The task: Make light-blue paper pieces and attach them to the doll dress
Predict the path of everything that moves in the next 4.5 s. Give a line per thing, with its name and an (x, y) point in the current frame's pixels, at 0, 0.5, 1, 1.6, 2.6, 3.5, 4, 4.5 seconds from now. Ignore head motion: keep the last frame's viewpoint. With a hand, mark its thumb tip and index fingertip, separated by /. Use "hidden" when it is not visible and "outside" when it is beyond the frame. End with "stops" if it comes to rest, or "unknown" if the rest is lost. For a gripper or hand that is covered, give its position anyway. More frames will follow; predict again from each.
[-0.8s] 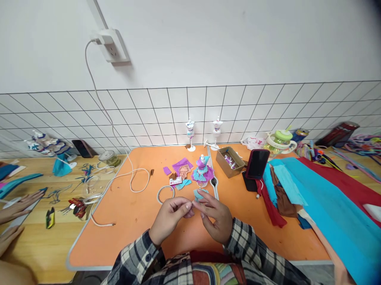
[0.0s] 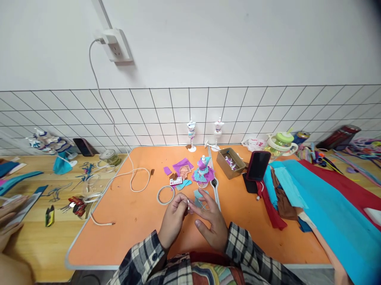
thin white tape strip: (188, 203) (186, 203) (188, 205) (189, 204) (193, 207) (203, 207) (199, 201) (194, 200)
left hand: (188, 200)/(189, 206) (183, 198)/(184, 206) (191, 207)/(190, 214) (188, 206)/(193, 205) (192, 205)/(192, 211) (185, 212)/(186, 211) (187, 217)/(194, 203) (186, 210)/(191, 205)
right hand: (198, 221)/(191, 205) (197, 223)/(191, 205) (200, 219)/(193, 202) (201, 217)/(193, 204) (195, 213)/(194, 213) (211, 209)/(210, 214) (203, 218)/(206, 186) (196, 201)/(204, 170)

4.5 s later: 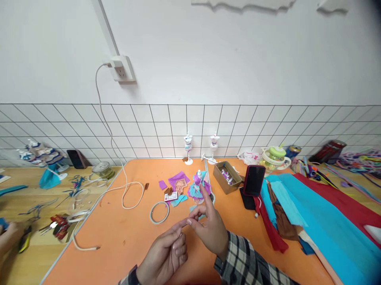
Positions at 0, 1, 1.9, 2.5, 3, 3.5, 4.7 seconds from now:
thin white tape strip: (190, 219) (190, 224) (190, 225) (188, 223) (189, 223) (190, 228) (194, 226)
left hand: (181, 230)/(186, 224) (185, 224)/(174, 201) (189, 225)/(174, 199) (189, 224)/(175, 196) (191, 222)/(177, 197) (190, 229)/(182, 198) (189, 229)/(186, 203)
right hand: (192, 220)/(201, 186) (201, 221)/(202, 199) (194, 222)/(198, 201) (194, 221)/(195, 201) (195, 221)/(194, 201) (195, 227)/(198, 198) (193, 225)/(191, 203)

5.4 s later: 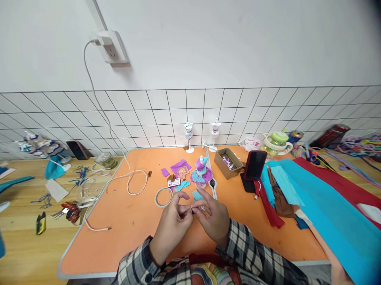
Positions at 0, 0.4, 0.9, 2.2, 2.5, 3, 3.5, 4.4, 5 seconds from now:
thin white tape strip: (201, 208) (201, 209) (196, 214) (195, 214) (196, 211) (205, 210) (202, 206) stops
left hand: (191, 212)/(187, 201) (195, 215)/(187, 204) (192, 219)/(190, 204) (192, 218)/(189, 190) (191, 220)/(187, 190) (204, 228)/(206, 218) stops
right hand: (197, 209)/(197, 189) (207, 206)/(206, 188) (203, 218)/(199, 214) (199, 218)/(197, 211) (205, 216)/(201, 210) (214, 211)/(213, 212) (211, 208)/(211, 210) (219, 208)/(217, 204) (211, 210)/(209, 209)

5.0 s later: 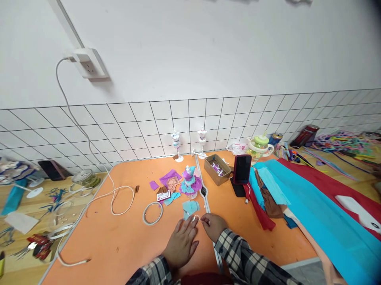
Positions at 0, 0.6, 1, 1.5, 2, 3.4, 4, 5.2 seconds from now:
left hand: (196, 242)/(198, 230) (195, 242)/(198, 232) (196, 242)/(199, 230) (195, 242)/(196, 234) (194, 240)/(194, 231) (173, 253)/(178, 238) (177, 238)/(177, 238) (177, 237)/(180, 236)
right hand: (204, 222)/(202, 222) (205, 223)/(202, 220) (208, 219)/(204, 214) (206, 220)/(201, 217) (204, 219)/(198, 216) (184, 239)/(180, 237) (183, 234)/(184, 237) (182, 232)/(183, 234)

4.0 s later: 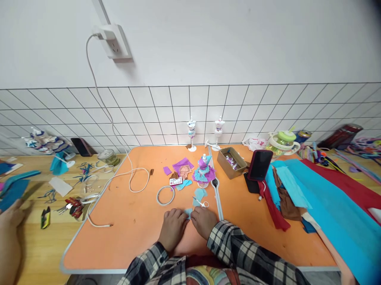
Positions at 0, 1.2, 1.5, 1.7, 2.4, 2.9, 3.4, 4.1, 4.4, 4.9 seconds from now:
left hand: (187, 220)/(187, 219) (186, 219)/(190, 218) (186, 219)/(190, 219) (186, 219)/(190, 217) (189, 218)/(190, 216) (186, 217)/(189, 218) (185, 216)/(190, 217) (187, 216)/(192, 212) (186, 216)/(190, 213) (186, 214)/(191, 215)
right hand: (192, 217)/(193, 220) (192, 215)/(193, 217) (192, 215)/(193, 217) (192, 214)/(193, 217) (192, 214)/(193, 216) (192, 214)/(193, 216) (192, 214)/(193, 217) (193, 214)/(194, 214) (193, 214)/(193, 214) (199, 212)/(196, 211)

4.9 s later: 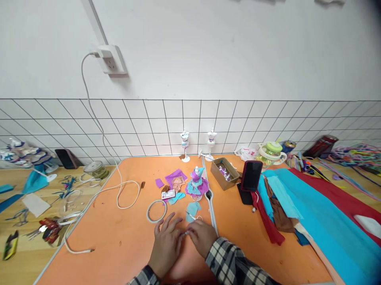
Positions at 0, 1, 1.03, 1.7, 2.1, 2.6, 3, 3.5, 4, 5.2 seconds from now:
small light-blue paper piece: (186, 232) (197, 230) (197, 228) (197, 218) (196, 220) (197, 221) (193, 209) (194, 210) (196, 219) (195, 204)
left hand: (179, 233)/(184, 234) (195, 229)/(199, 231) (194, 228)/(198, 229) (194, 220)/(195, 222) (195, 221)/(195, 225) (195, 223)/(196, 225) (191, 212)/(192, 214) (191, 211)/(191, 214) (192, 218)/(194, 222) (187, 210)/(192, 208)
right hand: (193, 229)/(190, 228) (206, 213)/(203, 217) (206, 212)/(203, 216) (196, 222)/(198, 216) (197, 221)/(198, 219) (196, 221)/(198, 222) (191, 211)/(196, 214) (197, 216)/(194, 216) (197, 220)/(194, 223) (199, 207)/(195, 197)

